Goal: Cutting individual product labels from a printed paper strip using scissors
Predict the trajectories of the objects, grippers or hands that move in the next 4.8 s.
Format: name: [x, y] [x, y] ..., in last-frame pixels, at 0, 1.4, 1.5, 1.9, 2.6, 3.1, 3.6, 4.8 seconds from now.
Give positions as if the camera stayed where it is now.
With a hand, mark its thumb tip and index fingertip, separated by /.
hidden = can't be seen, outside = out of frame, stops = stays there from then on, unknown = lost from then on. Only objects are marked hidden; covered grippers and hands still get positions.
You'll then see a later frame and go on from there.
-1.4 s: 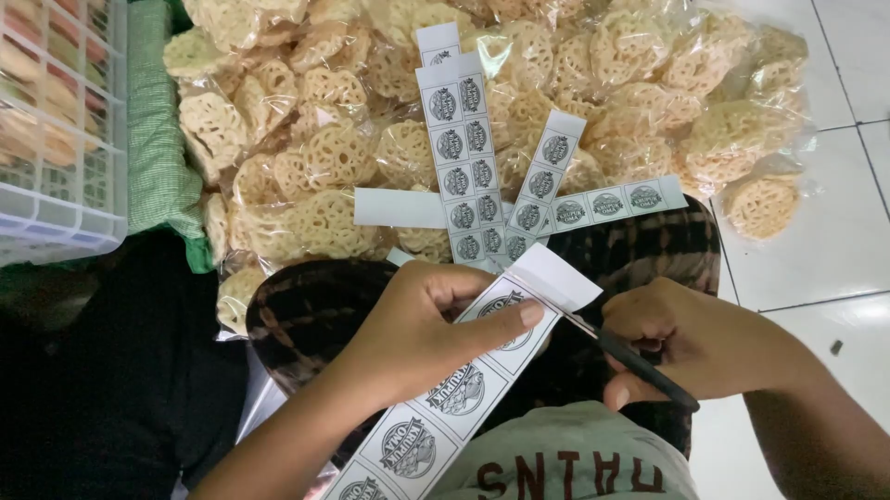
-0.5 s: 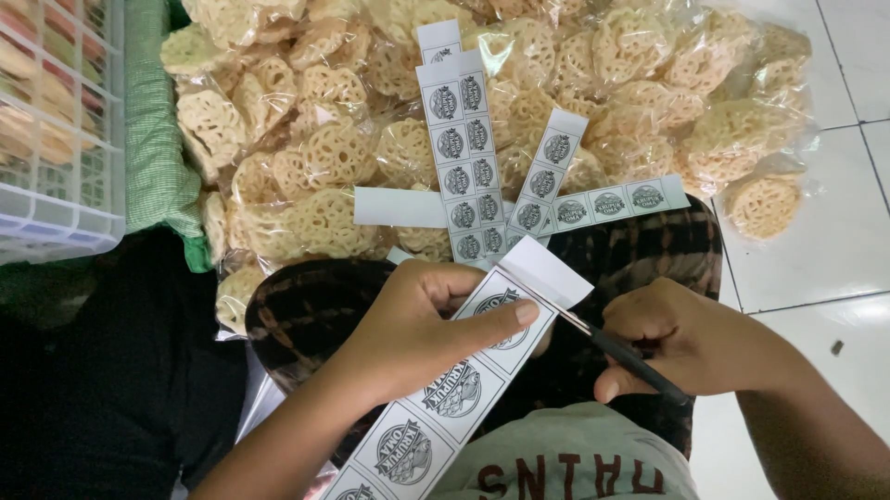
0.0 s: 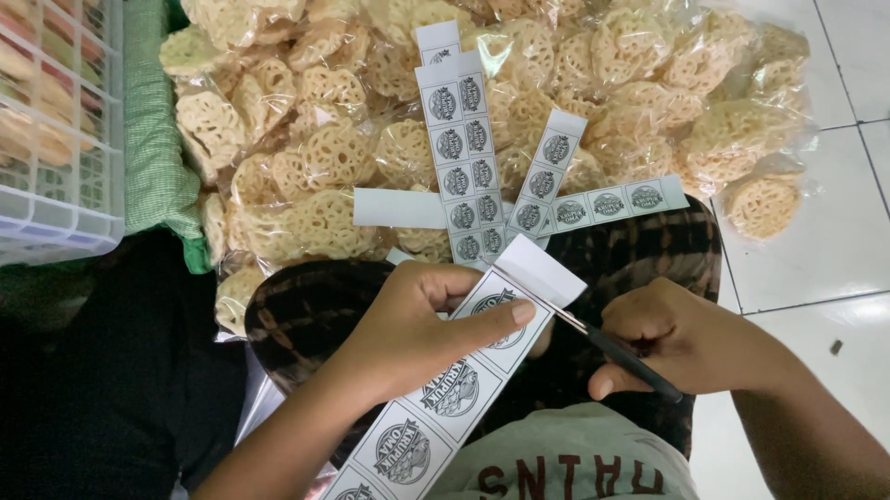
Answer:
red and black scissors: [581, 326] [616, 200] [609, 208] [597, 241] [447, 351] [812, 260] [807, 341] [781, 184]
strip of large printed labels: [442, 396] [549, 257] [542, 268] [510, 303] [227, 242] [225, 239] [234, 234] [225, 240]
long thin paper offcut with tab: hidden [386, 438] [386, 438] [386, 438] [380, 445] [755, 162] hidden hidden
small white paper scrap: [398, 256] [398, 256] [398, 256] [398, 256] [398, 256] [398, 256] [398, 256] [705, 169]
left hand: [519, 318]/[518, 330] [526, 372]/[484, 273] [517, 382]/[459, 272] [523, 345]/[503, 274] [237, 225]/[243, 217] [241, 230]/[253, 219] [251, 224]/[258, 217] [240, 231]/[241, 218]
right hand: [600, 399]/[646, 381] [560, 221]/[576, 234] [551, 235]/[566, 249] [527, 279]/[525, 279] [420, 375]/[432, 365] [776, 246]/[775, 259] [768, 330]/[775, 339] [716, 196]/[748, 192]

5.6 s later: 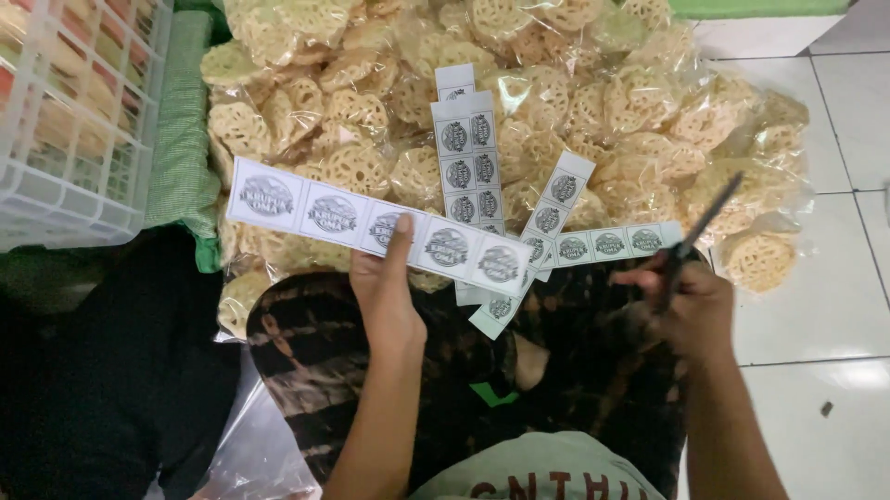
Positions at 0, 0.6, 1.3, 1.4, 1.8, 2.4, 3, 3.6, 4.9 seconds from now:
red and black scissors: [686, 247] [637, 248] [610, 243] [626, 239] [636, 267] [554, 311] stops
strip of large printed labels: [385, 231] [411, 292] [388, 272] [393, 264] [380, 284] [403, 308] [410, 320] [415, 326] [419, 327]
left hand: [403, 228]/[394, 216] [520, 293]/[499, 273] [519, 240]/[480, 214] [504, 221]/[483, 220] [503, 236]/[463, 219] [501, 279]/[494, 267] [519, 281]/[520, 273] [520, 280]/[514, 268] [524, 280]/[518, 280]
right hand: [636, 287]/[644, 284] [546, 284]/[577, 278] [598, 292]/[623, 279] [604, 281]/[618, 278] [615, 345]/[579, 300] [567, 409]/[526, 349] [549, 409]/[528, 348] [553, 404]/[546, 363] [557, 401]/[543, 368]

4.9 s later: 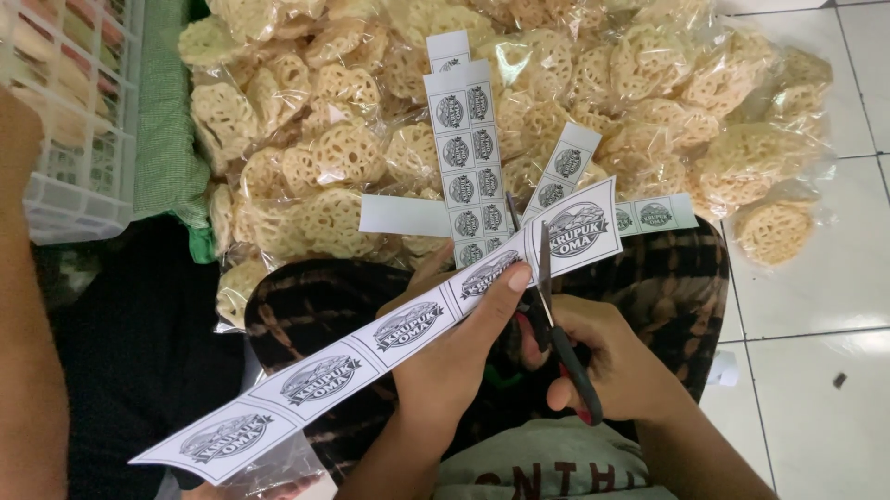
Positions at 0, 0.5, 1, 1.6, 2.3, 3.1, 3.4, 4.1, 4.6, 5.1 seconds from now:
red and black scissors: [544, 301] [545, 300] [544, 297] [541, 295] [540, 292] [539, 291] [540, 290] [540, 288] [547, 279] [687, 270]
strip of large printed labels: [402, 329] [399, 321] [398, 319] [397, 319] [394, 310] [394, 298] [394, 295] [358, 303] [351, 297] [436, 279]
left hand: [516, 276]/[510, 275] [514, 280]/[500, 255] [514, 278]/[502, 258] [513, 273]/[509, 272] [510, 272]/[500, 244] [508, 271]/[499, 242] [508, 269]/[499, 252] [509, 263]/[498, 246] [480, 243]/[474, 229] [546, 284]/[503, 228]
right hand: [552, 405]/[540, 363] [555, 398]/[544, 364] [543, 392]/[548, 367] [531, 393]/[550, 370] [527, 385]/[547, 364] [526, 381]/[548, 369] [527, 377]/[547, 374] [529, 371]/[548, 364] [547, 366]/[554, 363] [567, 301]/[604, 302]

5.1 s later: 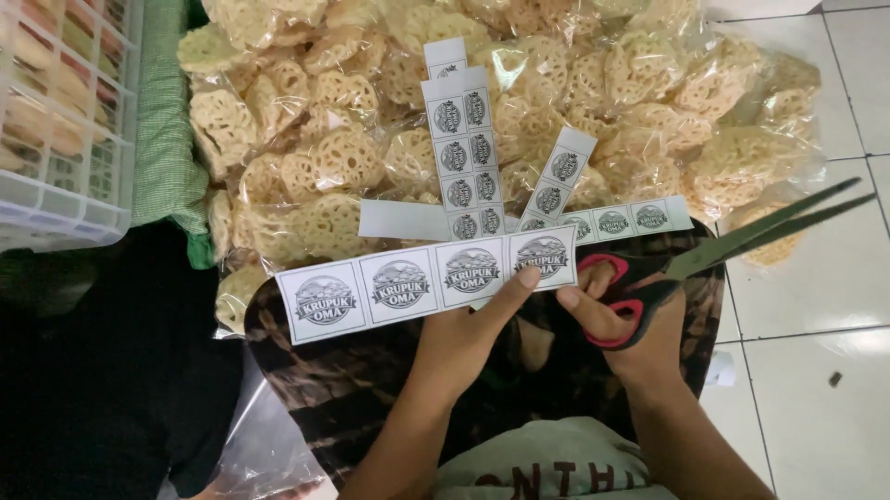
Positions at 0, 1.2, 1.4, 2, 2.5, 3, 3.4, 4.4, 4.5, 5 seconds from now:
red and black scissors: [681, 267] [536, 310] [539, 304] [536, 297] [537, 299] [536, 297] stops
left hand: [543, 282]/[499, 228] [480, 267]/[463, 243] [493, 275]/[481, 257] [496, 278]/[475, 260] [496, 277]/[472, 259] [499, 280]/[481, 263] stops
right hand: [563, 299]/[600, 300] [547, 413]/[558, 367] [548, 406]/[518, 341] [533, 391]/[543, 358] [540, 388]/[542, 364] [542, 391]/[539, 361] [547, 396]/[534, 358] [551, 393]/[540, 368] [553, 392]/[540, 370] [542, 385]/[545, 373]

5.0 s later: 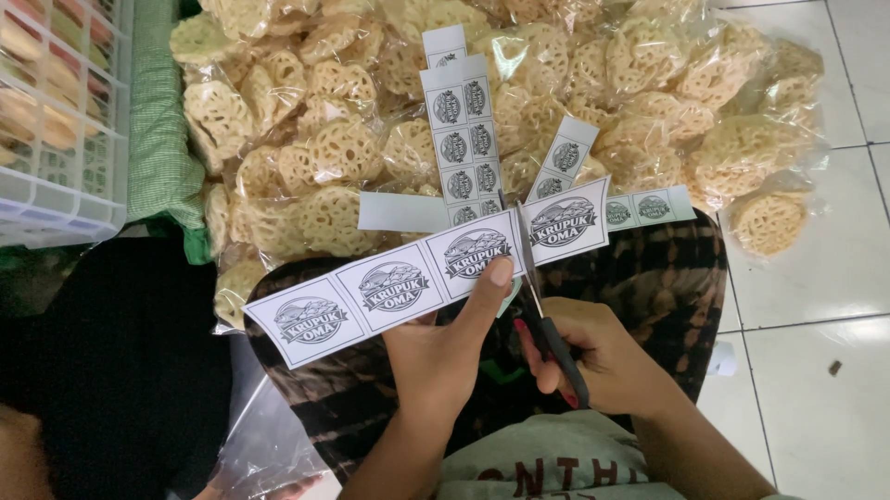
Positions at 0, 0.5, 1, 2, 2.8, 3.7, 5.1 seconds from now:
red and black scissors: [534, 289] [534, 288] [533, 286] [533, 286] [533, 287] [537, 292] [673, 275]
strip of large printed labels: [434, 272] [434, 271] [432, 272] [431, 271] [392, 285] [394, 282] [467, 291]
left hand: [500, 277]/[482, 256] [500, 277]/[477, 249] [497, 274]/[476, 252] [499, 272]/[478, 252] [499, 271]/[475, 250] [499, 278]/[470, 243] [561, 300]/[550, 285]
right hand: [541, 385]/[543, 371] [523, 377]/[542, 366] [523, 380]/[540, 366] [521, 380]/[539, 365] [523, 379]/[538, 372] [528, 384]/[544, 370] [586, 324]/[590, 301]

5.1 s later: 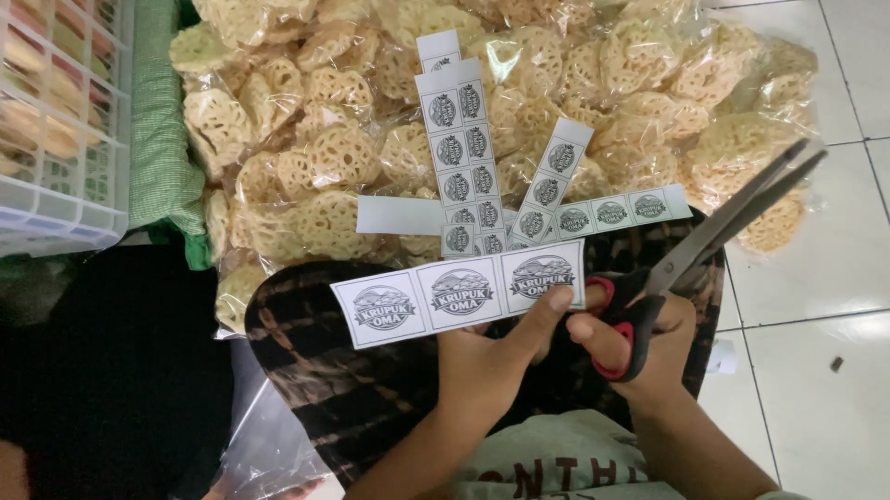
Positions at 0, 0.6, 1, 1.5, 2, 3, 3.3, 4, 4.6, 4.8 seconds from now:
red and black scissors: [665, 274] [701, 245] [606, 229] [606, 221] [749, 254] [541, 310] stops
strip of large printed labels: [462, 293] [471, 263] [443, 261] [436, 264] [442, 264] [486, 277] [489, 278] stops
left hand: [553, 300]/[543, 285] [485, 268]/[479, 251] [461, 268]/[456, 247] [455, 272]/[448, 248] [460, 273]/[456, 251] [500, 288]/[462, 250] [503, 287]/[461, 253] [507, 289]/[477, 257] [508, 292]/[465, 253] [505, 291]/[471, 257]
right hand: [580, 324]/[584, 300] [658, 316]/[609, 268] [567, 279]/[561, 270] [596, 271]/[607, 247] [650, 292]/[647, 259] [557, 417]/[535, 356] [555, 411]/[538, 357] [562, 414]/[539, 365] stops

